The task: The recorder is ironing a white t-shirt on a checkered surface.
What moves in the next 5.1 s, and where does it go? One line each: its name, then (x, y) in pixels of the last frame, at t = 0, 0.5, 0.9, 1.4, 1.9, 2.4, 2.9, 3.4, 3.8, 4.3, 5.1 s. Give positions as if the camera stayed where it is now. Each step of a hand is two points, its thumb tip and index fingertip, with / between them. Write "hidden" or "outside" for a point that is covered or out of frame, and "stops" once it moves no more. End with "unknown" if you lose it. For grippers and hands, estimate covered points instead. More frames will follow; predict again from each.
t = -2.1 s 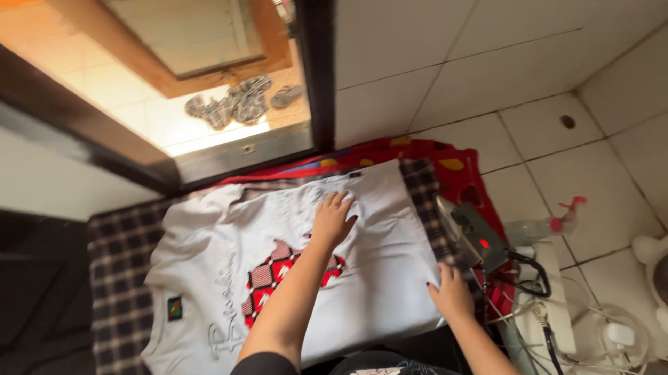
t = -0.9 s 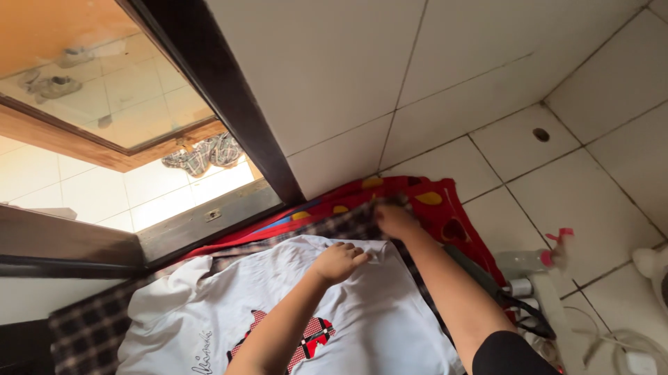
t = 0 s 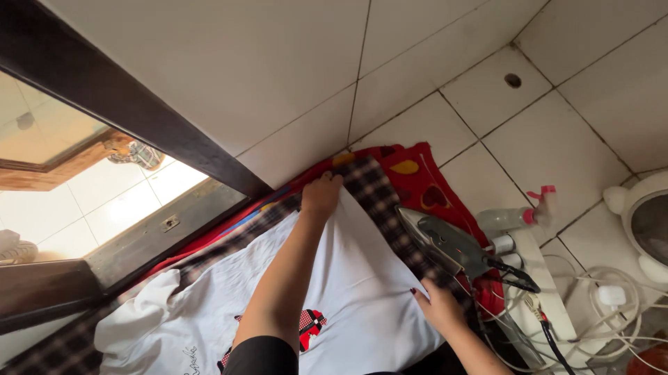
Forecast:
white t-shirt with red print: (282, 307) (283, 306) (281, 313) (267, 319) (264, 324) (264, 331) (261, 332) (262, 334) (260, 333) (251, 328) (254, 337)
dark green electric iron: (444, 243) (444, 243) (439, 237) (363, 288) (368, 277) (363, 228) (343, 236) (283, 275) (298, 258) (302, 280) (278, 257)
left hand: (334, 187)/(335, 182) (334, 184)/(337, 170) (286, 246)/(279, 232) (255, 245)/(248, 245) (247, 252)/(238, 256) (228, 263)/(219, 266) (207, 273)/(197, 277) (204, 281)/(203, 277) (203, 277)/(198, 278) (203, 275)/(197, 275) (144, 357)/outside
right hand: (413, 294)/(421, 287) (429, 311)/(437, 301) (436, 236)/(444, 220) (334, 297)/(348, 283) (344, 279)/(359, 269) (350, 225)/(364, 213) (322, 238)/(337, 228) (252, 288)/(264, 269) (266, 272)/(280, 254) (278, 297)/(290, 279) (252, 283)/(258, 264)

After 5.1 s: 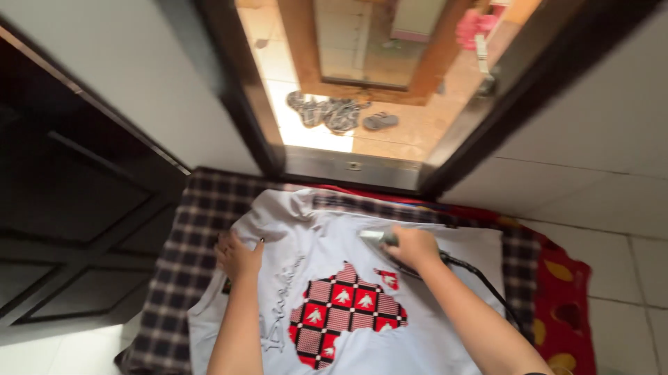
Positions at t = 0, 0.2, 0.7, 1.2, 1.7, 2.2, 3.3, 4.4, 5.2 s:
dark green electric iron: (400, 250) (365, 252) (297, 242) (256, 231) (220, 247) (299, 239) (355, 240) (486, 288) (466, 370)
left hand: (262, 241)/(231, 230) (248, 236)/(235, 236) (258, 215)/(247, 209) (229, 241)/(222, 244) (216, 249)/(213, 256) (214, 250)/(214, 257) (308, 256)/(301, 228) (351, 249)/(350, 224) (351, 249)/(349, 225)
right hand: (382, 253)/(394, 243) (362, 254)/(369, 242) (318, 250)/(324, 237) (285, 238)/(295, 228) (246, 251)/(258, 238) (320, 240)/(333, 229) (358, 241)/(376, 238) (467, 279)/(481, 278) (443, 374)/(460, 367)

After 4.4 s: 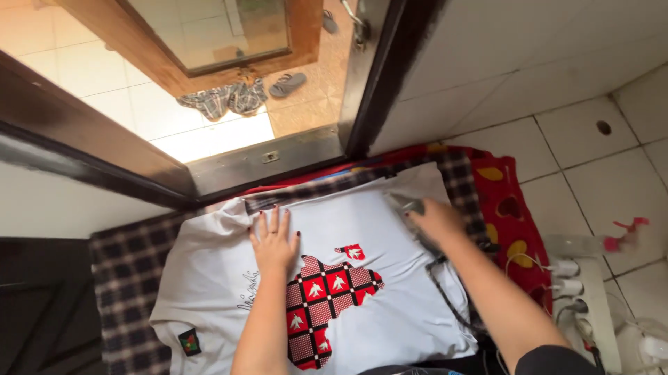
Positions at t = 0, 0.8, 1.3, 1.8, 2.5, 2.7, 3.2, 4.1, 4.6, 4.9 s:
white t-shirt with red print: (313, 276) (313, 276) (313, 276) (312, 275) (318, 274) (317, 277) (311, 267) (332, 279) (347, 295) (360, 321)
dark green electric iron: (421, 220) (429, 296) (442, 228) (424, 208) (387, 206) (356, 211) (357, 210) (522, 240) stops
left hand: (298, 236)/(286, 212) (298, 236)/(287, 214) (296, 235)/(284, 213) (304, 206)/(295, 199) (301, 208)/(295, 204) (298, 208)/(295, 204) (296, 205)/(293, 201) (239, 250)/(232, 239) (229, 285)/(222, 273) (197, 301)/(198, 285)
right hand: (409, 214)/(421, 208) (421, 306)/(433, 292) (431, 222)/(443, 217) (412, 201)/(427, 196) (375, 212)/(389, 201) (343, 219)/(355, 208) (345, 218)/(357, 207) (479, 194)/(484, 178) (444, 188)/(441, 178) (506, 174)/(501, 163)

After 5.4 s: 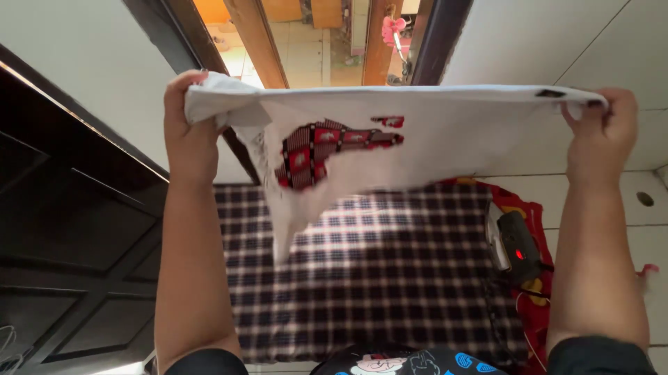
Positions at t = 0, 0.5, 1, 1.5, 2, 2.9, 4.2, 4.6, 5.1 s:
white t-shirt with red print: (365, 141) (365, 247) (355, 259) (342, 262) (343, 276) (330, 267) (330, 267) (330, 267) (326, 276)
dark green electric iron: (515, 246) (515, 246) (515, 246) (515, 246) (515, 246) (401, 251) (405, 223) (379, 219) (344, 212)
left hand: (213, 108)/(203, 80) (247, 348)/(251, 318) (264, 282)/(230, 268) (207, 305)/(201, 308) (227, 257)/(212, 246) (329, 244)/(324, 222) (326, 242)/(323, 222) (279, 241)/(264, 222) (221, 229)/(215, 230)
right hand: (590, 104)/(588, 96) (506, 298)/(500, 294) (438, 267)/(455, 246) (458, 276)/(465, 269) (448, 257)/(452, 240) (386, 246)/(391, 237) (391, 216)/(401, 209) (368, 216)/(376, 208) (330, 212)/(336, 203)

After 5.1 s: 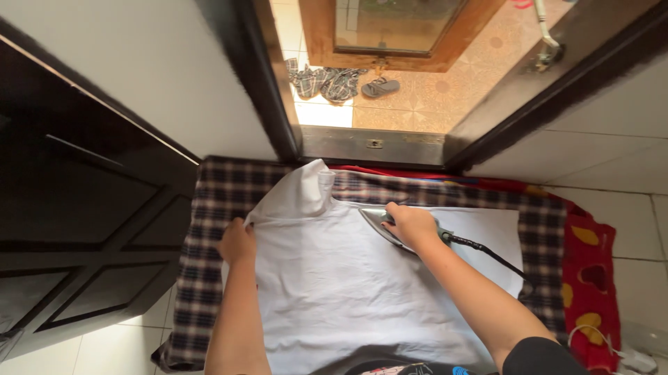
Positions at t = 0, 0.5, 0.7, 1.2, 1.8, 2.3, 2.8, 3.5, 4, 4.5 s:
white t-shirt with red print: (360, 283) (366, 281) (363, 282) (351, 277) (356, 269) (356, 262) (361, 262) (352, 274) (351, 280) (351, 280)
dark green electric iron: (402, 229) (347, 226) (320, 229) (260, 233) (237, 240) (232, 249) (252, 236) (345, 244) (381, 242) (453, 247)
left hand: (249, 225)/(241, 224) (236, 237)/(232, 242) (229, 241)/(229, 240) (222, 240)/(222, 243) (220, 246)/(218, 253) (221, 251)/(218, 253) (226, 252)/(223, 253) (243, 246)/(230, 237) (301, 255)/(297, 232) (299, 256)/(296, 232)
right hand: (383, 225)/(390, 214) (339, 229)/(346, 219) (318, 233)/(323, 222) (258, 232)/(265, 223) (239, 235)/(246, 226) (238, 244)/(240, 233) (254, 225)/(258, 215) (347, 230)/(355, 224) (376, 229)/(387, 223) (452, 229)/(467, 228)

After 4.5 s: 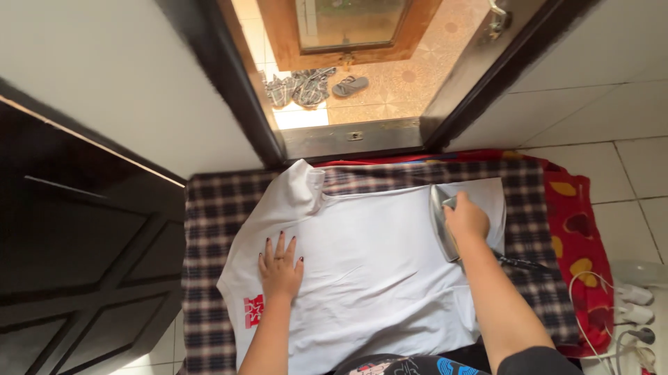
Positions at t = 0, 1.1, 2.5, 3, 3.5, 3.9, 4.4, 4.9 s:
white t-shirt with red print: (360, 276) (361, 265) (368, 267) (362, 271) (362, 271) (362, 271) (369, 264) (383, 236)
dark green electric iron: (449, 222) (533, 186) (386, 178) (481, 194) (537, 255) outside outside outside
left hand: (302, 260)/(295, 238) (344, 210)/(341, 195) (327, 207)/(332, 200) (371, 257)/(359, 231) (368, 261)/(359, 234) (306, 308)/(274, 296) (275, 342)/(251, 361) (264, 314)/(269, 282)
right hand: (445, 206)/(458, 202) (473, 204)/(475, 191) (366, 212)/(371, 202) (444, 209)/(450, 196) (447, 248)/(451, 238) (536, 219)/(545, 198) (505, 289)/(499, 287) (541, 272)/(526, 262)

